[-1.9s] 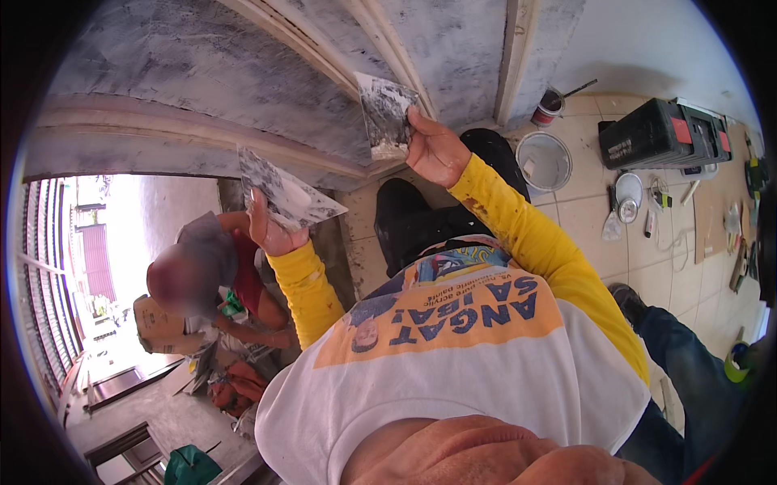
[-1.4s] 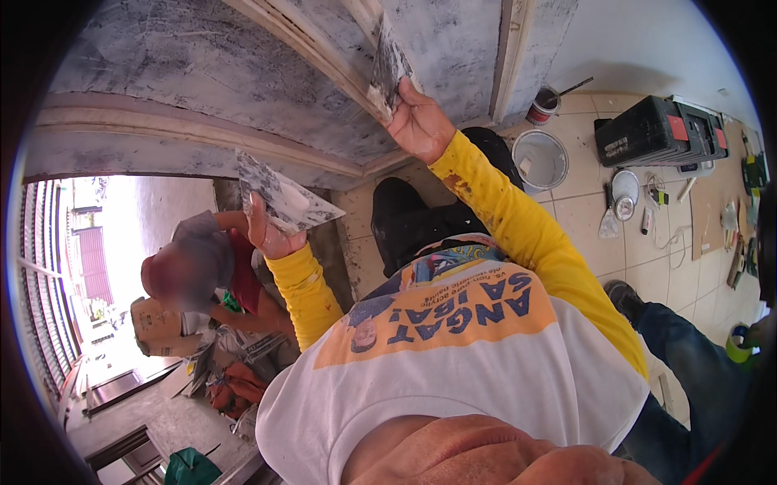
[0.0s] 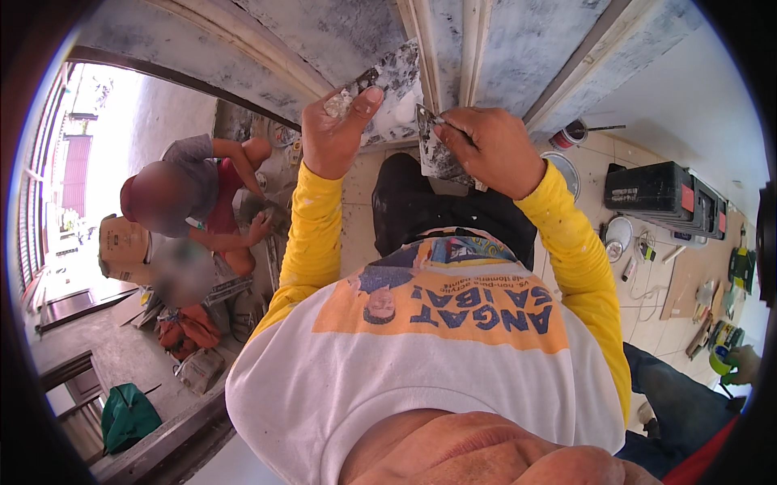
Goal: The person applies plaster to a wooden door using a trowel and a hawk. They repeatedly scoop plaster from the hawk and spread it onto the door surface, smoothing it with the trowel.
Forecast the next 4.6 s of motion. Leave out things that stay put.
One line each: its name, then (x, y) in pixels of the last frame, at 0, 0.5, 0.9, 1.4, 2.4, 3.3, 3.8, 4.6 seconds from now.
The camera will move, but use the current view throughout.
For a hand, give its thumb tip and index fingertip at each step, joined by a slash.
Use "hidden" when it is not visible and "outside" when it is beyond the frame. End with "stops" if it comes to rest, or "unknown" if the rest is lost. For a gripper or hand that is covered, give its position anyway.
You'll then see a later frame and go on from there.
metal scraper blade with a blob of plaster: (386, 97) (374, 104) (374, 106) (368, 113) (356, 122) (355, 128) stops
dark plaster-stained metal scraper blade: (439, 148) (479, 103) (487, 93) (477, 118) (454, 109) (470, 124) (477, 118) (462, 113)
left hand: (376, 92)/(371, 100) (361, 99)/(358, 101) (359, 109)/(356, 98) (353, 115)/(349, 109) (342, 132)/(337, 116) (336, 133)/(338, 121) stops
right hand: (442, 131)/(454, 131) (486, 99)/(493, 104) (491, 86)/(500, 92) (498, 112)/(501, 121) (467, 113)/(455, 103) (476, 130)/(481, 131) (482, 121)/(488, 123) (469, 120)/(458, 113)

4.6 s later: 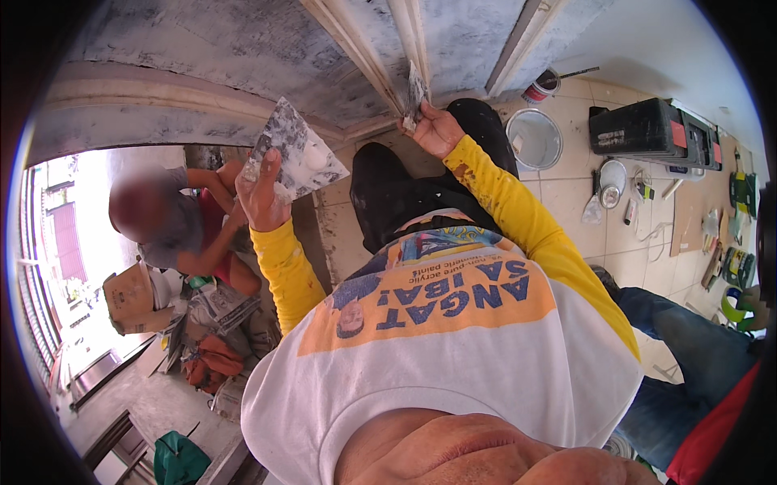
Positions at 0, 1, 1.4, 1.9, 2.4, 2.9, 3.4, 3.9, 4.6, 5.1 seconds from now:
metal scraper blade with a blob of plaster: (294, 153) (296, 150) (296, 148) (187, 181) (154, 178) (319, 144) (367, 137) (331, 153) (368, 140) (371, 148)
dark plaster-stained metal scraper blade: (415, 93) (442, 139) (421, 110) (430, 124) (424, 86) (436, 112) (440, 163) (434, 172) (444, 125) (437, 116)
left hand: (276, 163)/(274, 145) (283, 168)/(278, 147) (282, 171)/(275, 145) (167, 207)/(160, 192) (117, 216)/(111, 161) (288, 154)/(290, 135) (347, 143)/(344, 123) (307, 156)/(314, 141) (356, 156)/(364, 144) (367, 155)/(365, 144)
right hand: (425, 99)/(411, 95) (459, 123)/(454, 127) (425, 111)/(432, 111) (441, 111)/(446, 110) (443, 70)/(445, 69) (442, 104)/(443, 100) (421, 136)/(433, 143) (428, 147)/(428, 151) (456, 134)/(452, 118) (452, 123)/(453, 107)

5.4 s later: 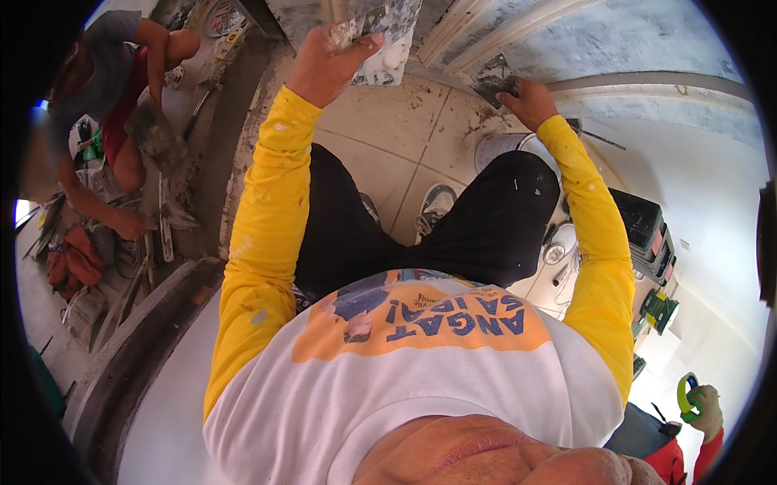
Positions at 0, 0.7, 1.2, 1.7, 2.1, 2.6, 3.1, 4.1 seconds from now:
metal scraper blade with a blob of plaster: (384, 39) (354, 50) (354, 55) (342, 59) (362, 48) (394, 45) (413, 44) (424, 45)
dark plaster-stained metal scraper blade: (494, 81) (481, 73) (465, 103) (461, 98) (481, 76) (494, 85) (464, 96) (468, 90)
left hand: (366, 51)/(374, 41) (349, 51)/(351, 43) (346, 58)/(347, 51) (338, 62)/(341, 52) (355, 57)/(357, 47) (384, 49)/(385, 35) (401, 52)/(411, 33) (379, 50)/(425, 31)
right hand: (498, 94)/(508, 83) (483, 86)/(491, 78) (468, 103)/(477, 99) (463, 100)/(472, 95) (483, 83)/(492, 76) (496, 93)/(502, 91) (464, 94)/(466, 88) (471, 80)/(476, 75)

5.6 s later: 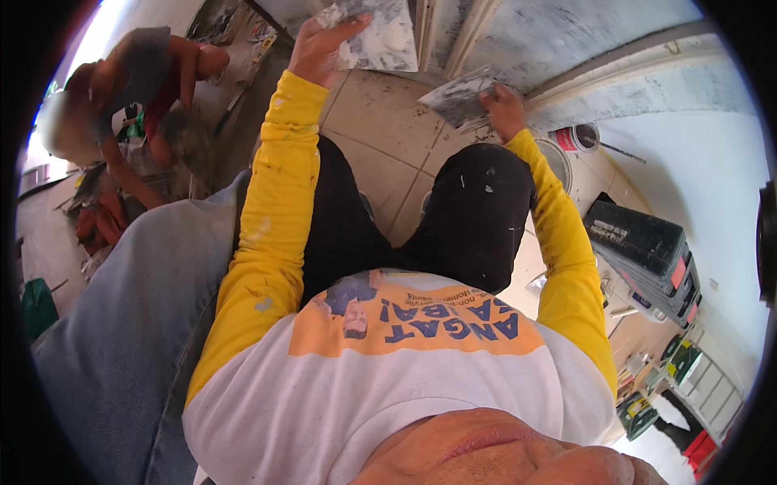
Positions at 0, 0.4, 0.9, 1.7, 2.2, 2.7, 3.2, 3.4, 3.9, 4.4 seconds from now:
metal scraper blade with a blob of plaster: (378, 34) (343, 27) (338, 30) (349, 24) (354, 26) (364, 30) (348, 20) (345, 26) (347, 29) (350, 30)
dark plaster-stained metal scraper blade: (461, 99) (431, 85) (434, 78) (426, 81) (404, 94) (412, 94) (404, 82) (420, 68) (424, 60) (433, 63)
left hand: (345, 40)/(369, 17) (317, 24)/(326, 8) (319, 39)/(326, 18) (324, 25)/(330, 7) (331, 27)/(336, 12) (361, 31)/(357, 26) (343, 19)/(345, 11) (335, 22)/(339, 13) (341, 25)/(344, 16) (343, 27)/(348, 18)
right hand: (480, 92)/(486, 87) (443, 91)/(427, 81) (446, 71)/(436, 68) (437, 82)/(425, 96) (430, 73)/(428, 78) (404, 63)/(416, 64) (430, 78)/(425, 80) (432, 75)/(425, 73) (431, 69)/(418, 70) (436, 66)/(422, 68)

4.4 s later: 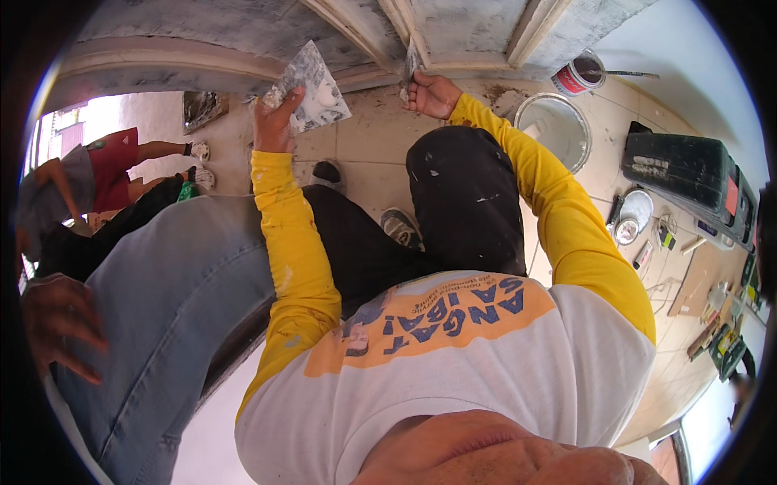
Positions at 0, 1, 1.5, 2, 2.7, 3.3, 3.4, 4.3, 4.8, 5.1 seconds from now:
dark plaster-stained metal scraper blade: (409, 70) (409, 67) (410, 80) (404, 97) (376, 126) (396, 90) (399, 81) (411, 67) (411, 80) (422, 86)
left hand: (300, 91)/(301, 80) (299, 96)/(299, 82) (298, 95)/(297, 82) (298, 100)/(301, 86) (300, 88)/(303, 81) (288, 91)/(286, 77) stops
right hand: (414, 72)/(402, 80) (414, 69)/(403, 74) (417, 80)/(402, 85) (408, 83)/(396, 89) (359, 97)/(368, 93) (414, 94)/(411, 94) (415, 88)/(415, 90) (419, 67)/(416, 75) (418, 80)/(412, 86) (416, 89)/(412, 96)

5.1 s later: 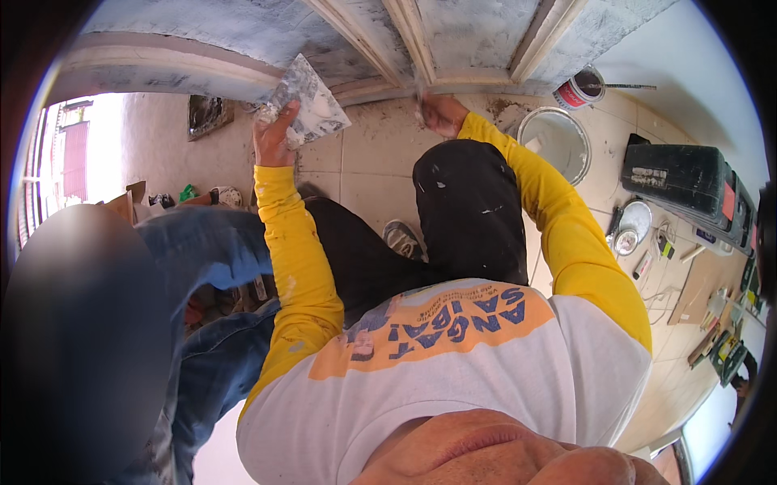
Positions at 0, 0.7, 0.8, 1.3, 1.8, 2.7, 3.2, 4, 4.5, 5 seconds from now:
metal scraper blade with a blob of plaster: (305, 103) (320, 97) (314, 106) (300, 99) (268, 114) (219, 155) (255, 143) (220, 153) (195, 159) (172, 166)
dark plaster-stained metal scraper blade: (421, 99) (395, 129) (394, 124) (418, 143) (403, 129) (289, 88) (267, 102) (323, 110) (129, 215) (204, 179)
left hand: (293, 104)/(292, 90) (326, 129)/(312, 101) (322, 129)/(310, 100) (313, 122)/(285, 96) (255, 118)/(261, 100) (199, 169)/(200, 150) (235, 160)/(237, 141) (201, 175)/(204, 149) (146, 179)/(138, 154) (160, 190)/(158, 163)
right hand: (415, 102)/(411, 109) (362, 93)/(367, 90) (363, 98)/(372, 93) (419, 124)/(418, 119) (409, 122)/(396, 111) (305, 109)/(303, 95) (270, 125)/(262, 105) (334, 121)/(326, 102) (124, 215)/(108, 153) (190, 173)/(193, 154)

